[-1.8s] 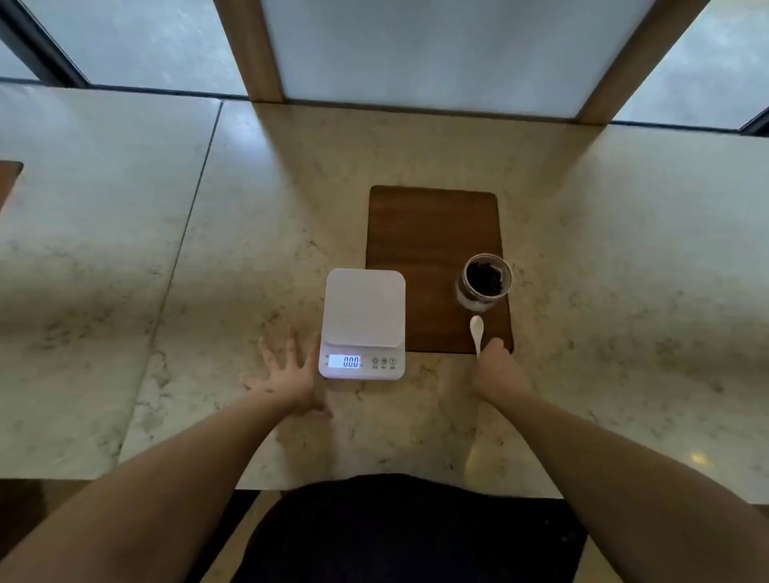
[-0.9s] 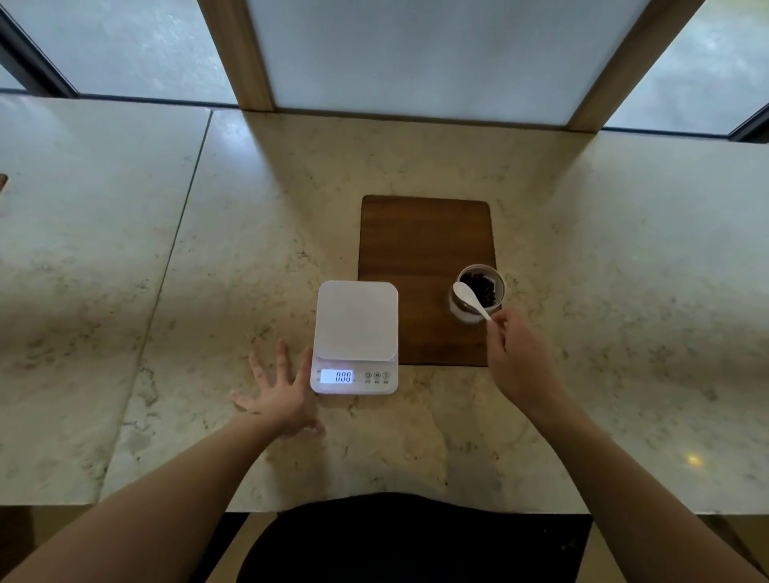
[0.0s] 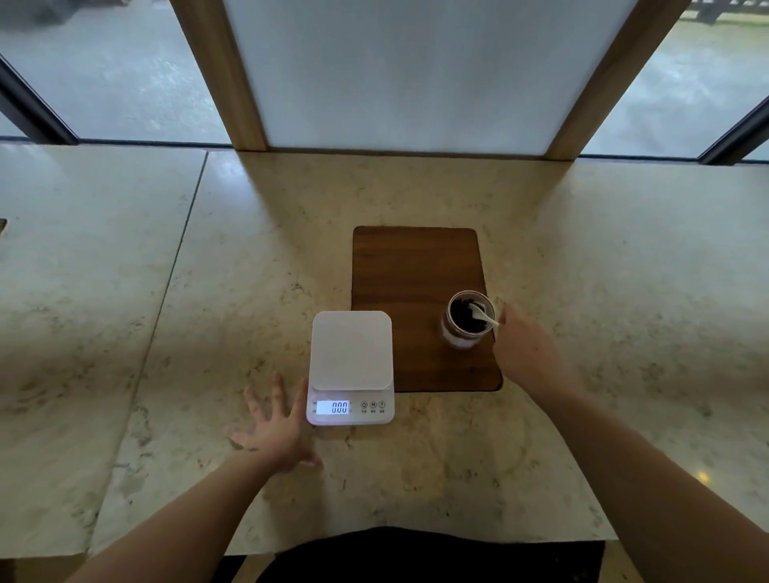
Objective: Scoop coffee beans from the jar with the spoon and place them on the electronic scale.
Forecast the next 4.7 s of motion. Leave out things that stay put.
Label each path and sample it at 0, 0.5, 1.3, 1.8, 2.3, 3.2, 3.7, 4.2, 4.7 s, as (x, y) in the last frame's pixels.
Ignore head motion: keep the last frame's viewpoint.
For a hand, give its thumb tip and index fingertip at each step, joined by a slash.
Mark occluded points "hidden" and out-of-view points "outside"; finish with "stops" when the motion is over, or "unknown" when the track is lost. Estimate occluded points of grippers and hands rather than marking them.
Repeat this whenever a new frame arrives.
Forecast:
small white spoon: (483, 315) (483, 313) (480, 326) (478, 327) (475, 329) (474, 328) (476, 326) (479, 325) (426, 325)
spoonful of coffee beans: hidden hidden hidden hidden hidden (463, 315) (466, 312) (469, 311) (416, 311)
right hand: (510, 332)/(503, 334) (513, 327)/(507, 332) (505, 337)/(503, 348) (501, 341)/(500, 351) (493, 344)/(474, 347) (493, 346)/(474, 347) (497, 349)/(478, 351) (500, 348)/(482, 351) (454, 345)/(433, 355)

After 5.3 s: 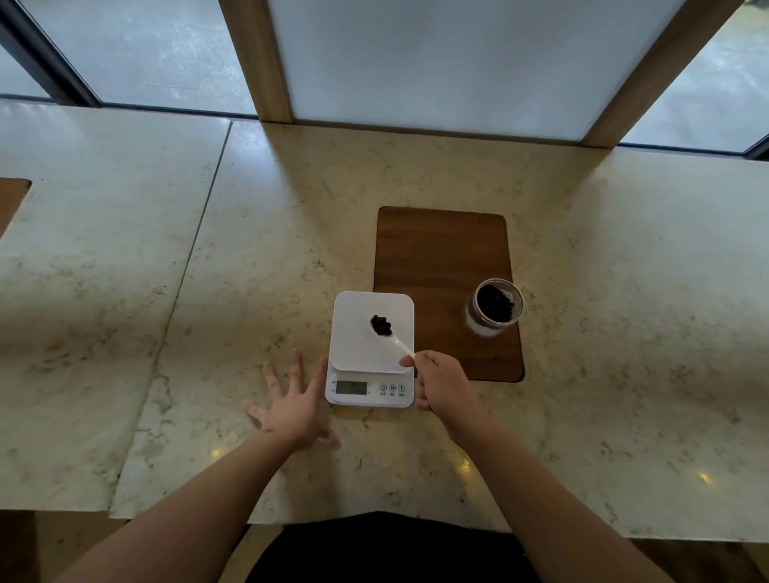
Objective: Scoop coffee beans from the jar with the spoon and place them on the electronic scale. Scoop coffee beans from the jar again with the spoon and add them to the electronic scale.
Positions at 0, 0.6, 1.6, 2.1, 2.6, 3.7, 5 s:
small white spoon: (394, 339) (392, 343) (420, 318) (484, 314) (512, 313) (504, 310) (500, 319)
right hand: (422, 353)/(401, 366) (415, 357)/(396, 368) (428, 357)/(431, 355) (495, 344)/(489, 352) (522, 340)/(515, 354) (527, 323)/(520, 328) (515, 341)/(514, 339)

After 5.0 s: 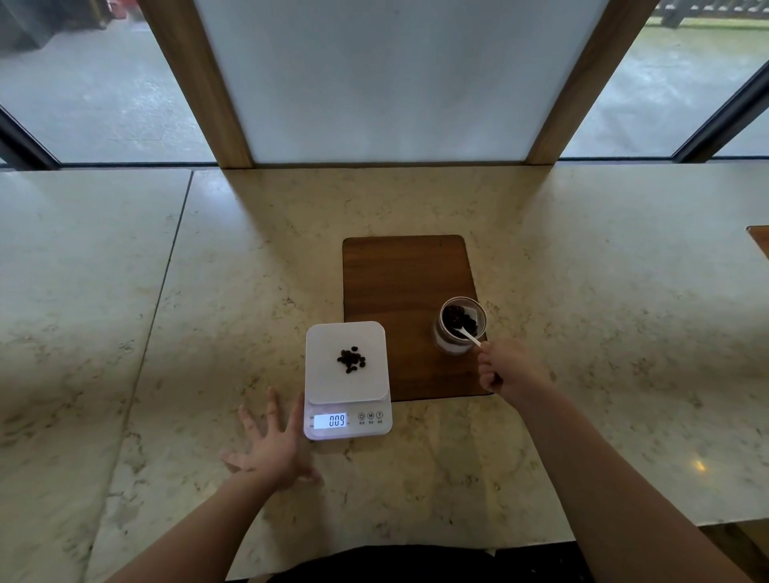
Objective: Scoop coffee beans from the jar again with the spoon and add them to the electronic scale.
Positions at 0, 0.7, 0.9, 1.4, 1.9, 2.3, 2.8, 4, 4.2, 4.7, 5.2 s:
small white spoon: (466, 334) (467, 332) (466, 332) (468, 332) (470, 328) (427, 327) (377, 358) (373, 356) (369, 351) (371, 346) (395, 361)
spoonful of coffee beans: hidden (455, 319) (454, 318) (456, 318) (458, 313) (415, 314) (367, 346) (361, 353) stops
right hand: (483, 354)/(481, 352) (485, 355)/(477, 353) (486, 355)/(477, 354) (487, 358)/(479, 356) (492, 351)/(484, 352) (456, 351)/(443, 356) (405, 374)/(392, 381) (391, 373)/(392, 381) (388, 379)/(392, 379) (388, 376)/(393, 376) (417, 381)/(408, 390)

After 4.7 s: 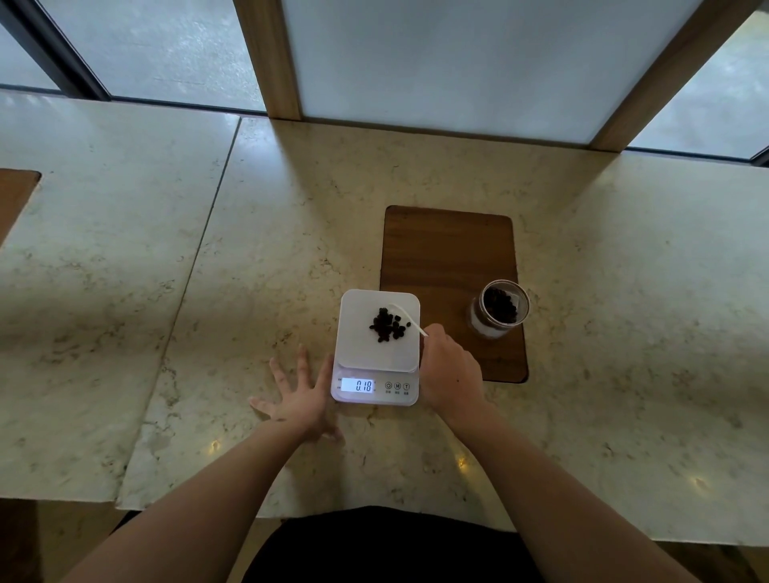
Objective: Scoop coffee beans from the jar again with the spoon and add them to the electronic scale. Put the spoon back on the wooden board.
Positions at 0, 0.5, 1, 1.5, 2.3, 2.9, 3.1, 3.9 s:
small white spoon: (408, 319) (431, 337) (472, 371) (500, 366) stops
right hand: (422, 350)/(427, 351) (450, 360)/(440, 367) (484, 405)/(474, 407) (506, 391)/(499, 395) (493, 388)/(497, 391) (490, 394)/(495, 403) stops

